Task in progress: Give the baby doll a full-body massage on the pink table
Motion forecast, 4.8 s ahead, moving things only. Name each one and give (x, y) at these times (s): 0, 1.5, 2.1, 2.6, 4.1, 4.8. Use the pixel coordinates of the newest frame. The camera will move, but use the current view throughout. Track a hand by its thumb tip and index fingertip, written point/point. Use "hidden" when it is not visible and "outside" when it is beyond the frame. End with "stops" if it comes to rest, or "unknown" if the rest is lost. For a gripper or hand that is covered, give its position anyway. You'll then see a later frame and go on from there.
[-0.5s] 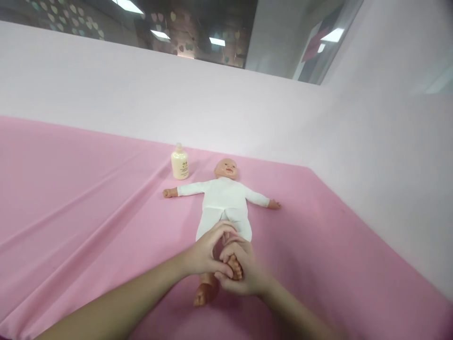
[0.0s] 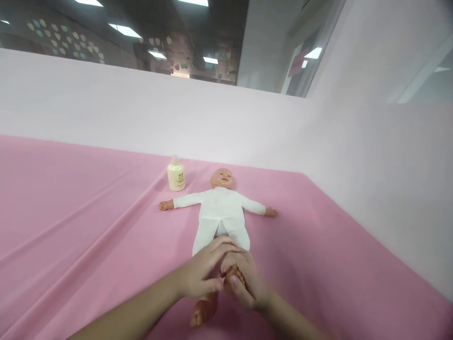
left hand: (226, 298)/(242, 253) (232, 283)/(235, 245) (223, 286)/(231, 243) (225, 280)/(231, 243) (228, 274)/(234, 258) (229, 278)/(236, 263)
right hand: (231, 278)/(225, 277) (243, 272)/(223, 262) (216, 280)/(233, 238) (220, 276)/(227, 242) (238, 264)/(228, 261) (244, 269)/(228, 265)

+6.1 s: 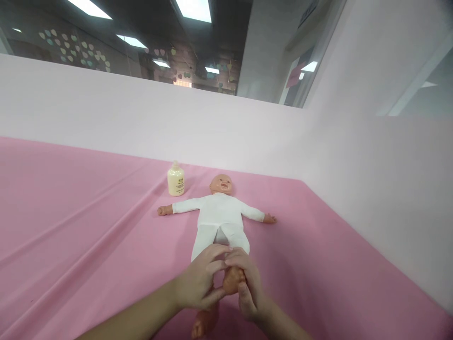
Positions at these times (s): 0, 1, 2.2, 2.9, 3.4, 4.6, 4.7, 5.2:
left hand: (227, 287)/(236, 264) (222, 285)/(230, 258) (214, 262)/(217, 238) (221, 274)/(220, 244) (226, 284)/(222, 242) (218, 335)/(228, 246) (221, 330)/(229, 247) (223, 323)/(232, 254)
right hand: (239, 286)/(226, 264) (228, 285)/(233, 255) (229, 274)/(240, 243) (226, 273)/(231, 247) (222, 277)/(219, 243) (216, 305)/(222, 248) (219, 304)/(221, 250) (227, 294)/(213, 264)

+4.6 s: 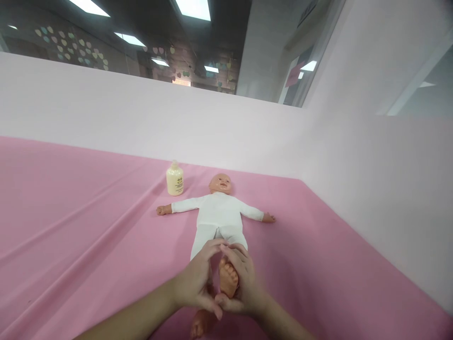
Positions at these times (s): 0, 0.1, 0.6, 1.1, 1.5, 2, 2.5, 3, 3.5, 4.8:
left hand: (217, 334)/(227, 245) (220, 329)/(228, 246) (223, 322)/(232, 253) (229, 323)/(239, 262) (226, 318)/(235, 263) (226, 310)/(234, 253) (221, 291)/(230, 258) (216, 270)/(229, 248) (215, 269)/(223, 242) (228, 307)/(233, 253)
right hand: (215, 304)/(221, 247) (218, 303)/(221, 249) (226, 293)/(212, 263) (234, 286)/(208, 268) (235, 276)/(214, 257) (235, 259)/(224, 250) (240, 257)/(237, 240) (236, 261)/(232, 239) (218, 266)/(226, 233) (232, 293)/(218, 273)

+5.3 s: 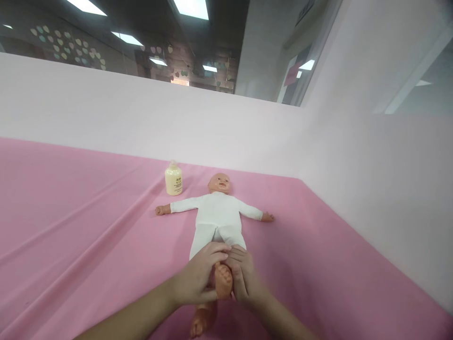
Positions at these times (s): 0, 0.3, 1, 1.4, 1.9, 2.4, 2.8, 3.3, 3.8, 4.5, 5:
left hand: (227, 292)/(232, 260) (224, 285)/(222, 254) (222, 284)/(214, 244) (218, 317)/(218, 250) (221, 308)/(226, 250) (224, 305)/(225, 247) (224, 306)/(225, 246) (222, 303)/(228, 249) (211, 339)/(231, 254) (229, 318)/(233, 254) (227, 315)/(234, 255)
right hand: (230, 267)/(216, 272) (232, 268)/(217, 258) (218, 272)/(219, 246) (212, 275)/(217, 258) (215, 273)/(216, 262) (210, 278)/(217, 262) (210, 280)/(217, 260) (206, 285)/(219, 266) (204, 306)/(218, 258) (232, 289)/(216, 267) (231, 286)/(218, 271)

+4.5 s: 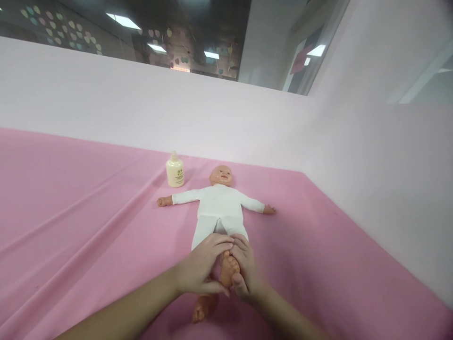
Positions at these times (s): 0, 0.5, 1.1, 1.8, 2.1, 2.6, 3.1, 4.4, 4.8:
left hand: (230, 304)/(235, 246) (228, 302)/(236, 246) (226, 299)/(235, 250) (225, 294)/(234, 251) (226, 293)/(234, 251) (225, 289)/(234, 249) (228, 289)/(235, 249) (228, 288)/(236, 253) (226, 287)/(238, 255)
right hand: (233, 279)/(218, 257) (232, 276)/(220, 261) (232, 279)/(220, 260) (235, 275)/(227, 262) (235, 274)/(228, 261) (235, 268)/(233, 256) (235, 260)/(227, 258) (232, 256)/(229, 262) (233, 261)/(230, 262)

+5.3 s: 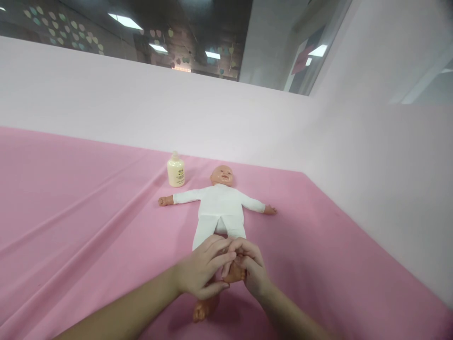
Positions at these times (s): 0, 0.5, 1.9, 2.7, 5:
left hand: (227, 287)/(238, 255) (227, 288)/(238, 254) (219, 262)/(242, 266) (211, 238)/(221, 219) (227, 179)/(213, 181)
right hand: (233, 262)/(230, 260) (231, 258)/(230, 254) (237, 242)/(226, 238) (214, 292)/(222, 282) (235, 227)/(235, 212)

